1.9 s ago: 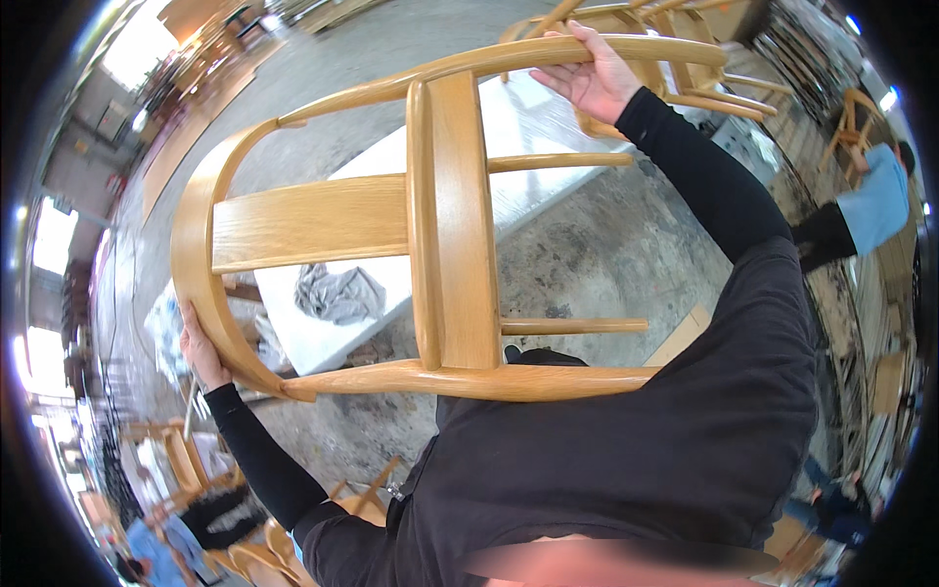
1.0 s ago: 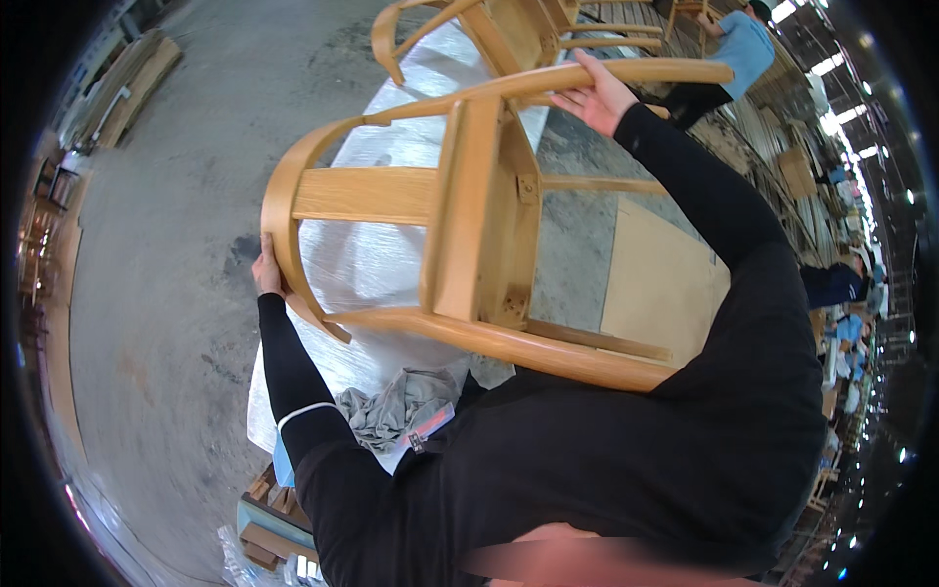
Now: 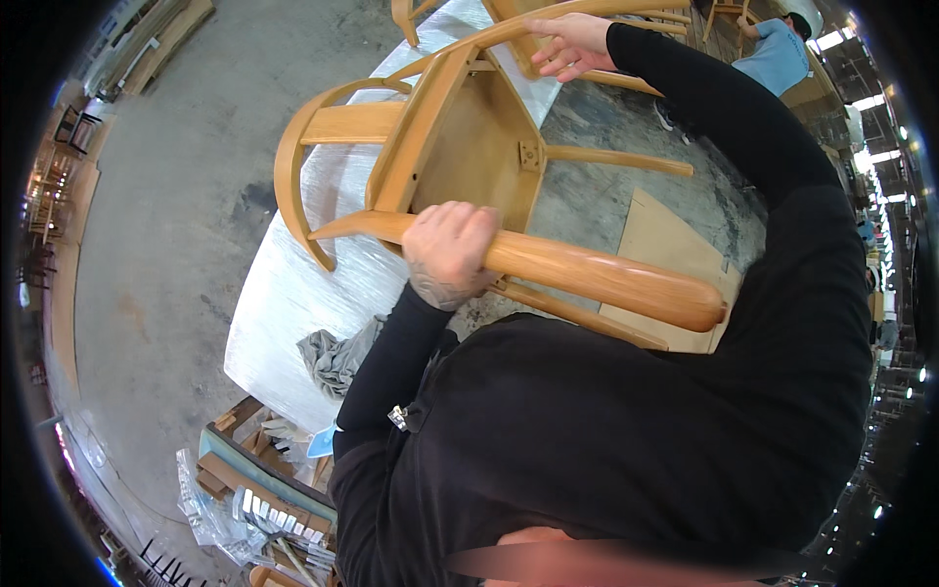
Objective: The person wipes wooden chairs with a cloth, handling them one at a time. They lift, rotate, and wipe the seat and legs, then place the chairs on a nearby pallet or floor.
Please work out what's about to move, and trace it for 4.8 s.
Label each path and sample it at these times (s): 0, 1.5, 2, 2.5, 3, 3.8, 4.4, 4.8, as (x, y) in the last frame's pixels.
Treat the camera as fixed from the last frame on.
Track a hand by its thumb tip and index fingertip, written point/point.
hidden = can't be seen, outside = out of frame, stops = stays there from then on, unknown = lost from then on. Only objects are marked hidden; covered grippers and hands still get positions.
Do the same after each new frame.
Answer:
wooden chair with curved backrest: (458, 154) (363, 140) (353, 137) (357, 136) (355, 135) (514, 5) stops
left hand: (489, 229)/(486, 220) (351, 98)/(344, 110) (310, 98)/(287, 110) (552, 275)/(536, 270) (544, 277)/(530, 274) (541, 314)/(533, 325) (652, 299)/(645, 306) (690, 284)/(681, 289)
right hand: (528, 26)/(534, 42) (637, 121)/(644, 109) (631, 126)/(635, 114) (626, 125)/(631, 113) (625, 124)/(629, 116) (655, 420)/(656, 419) (649, 405)/(645, 404) (737, 356)/(733, 352)

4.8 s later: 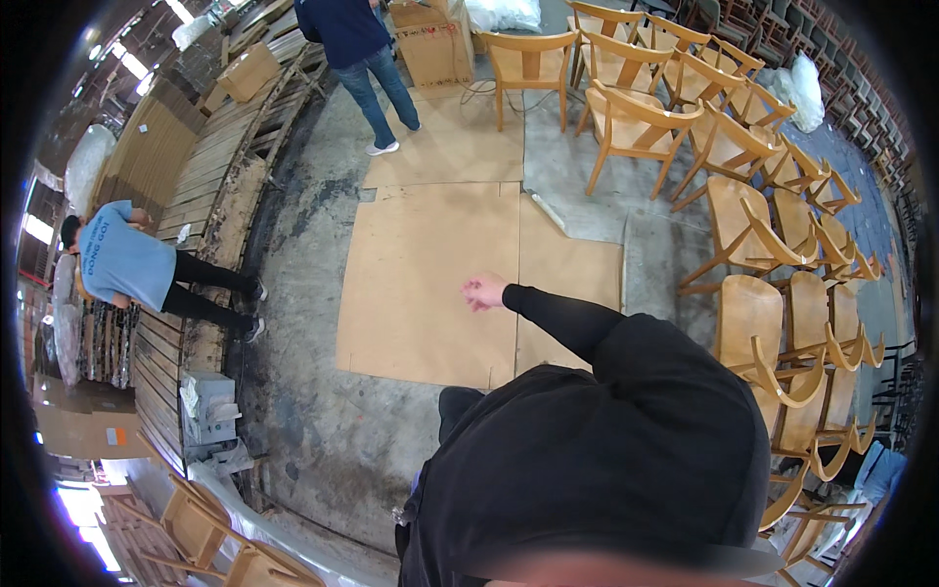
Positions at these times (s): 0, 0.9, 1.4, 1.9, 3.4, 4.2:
wooden chair with curved backrest: (528, 68) (528, 68) (528, 68) (528, 68) (523, 54) (439, 53)
left hand: (409, 463)/(420, 473) (387, 169)/(386, 172) (387, 164)/(388, 166) (452, 57)/(451, 62) (487, 28)/(480, 30) (413, 50)/(403, 54)
right hand: (466, 292)/(463, 296) (542, 303)/(547, 309) (513, 85)/(516, 86) (552, 57)/(554, 61) (579, 61)/(581, 56) (508, 48)/(508, 41)

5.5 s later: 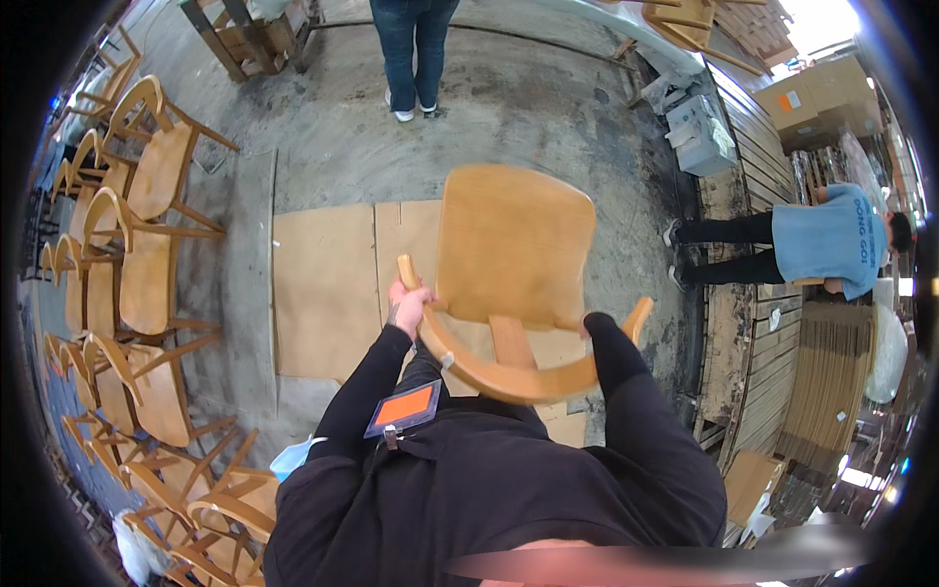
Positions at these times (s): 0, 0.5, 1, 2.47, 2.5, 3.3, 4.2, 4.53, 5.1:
wooden chair with curved backrest: (514, 271) (502, 226) stops
wooden chair with curved backrest: (242, 506) (242, 506) (242, 506) (242, 506) (242, 506) (283, 517) (276, 489) (250, 407) (305, 226)
left hand: (428, 292)/(420, 275) (445, 254)/(429, 248) (469, 388)/(477, 390) (252, 516)/(257, 492) (251, 516)/(256, 492) (309, 528)/(309, 517) (312, 568)/(316, 564) (231, 501)/(236, 501) (234, 288)/(233, 287)
right hand: (577, 335)/(585, 336) (579, 268)/(583, 267) (515, 257)/(510, 244) (312, 391)/(311, 383) (313, 379)/(312, 370) (180, 436)/(180, 433) (249, 481)/(255, 472) (261, 397)/(268, 393) (360, 261)/(366, 260)

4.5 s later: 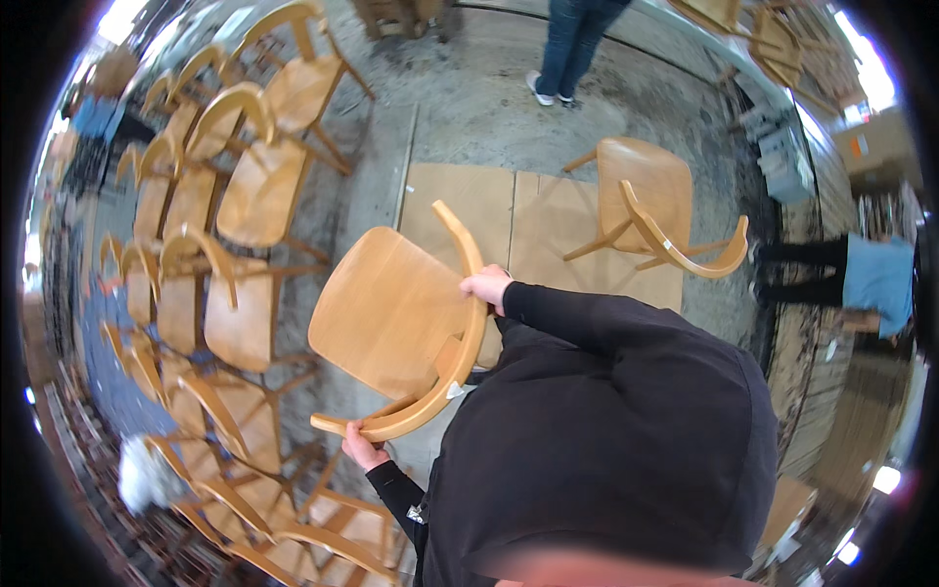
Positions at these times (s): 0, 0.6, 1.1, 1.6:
wooden chair with curved backrest: (399, 320) (498, 162) (502, 151) (502, 150)
left hand: (353, 420)/(355, 421) (432, 190)/(425, 191) (430, 150)/(425, 152) (354, 245)/(356, 253)
right hand: (463, 292)/(468, 291) (570, 195)/(571, 197) (549, 200)/(557, 207) (558, 198)/(582, 203)

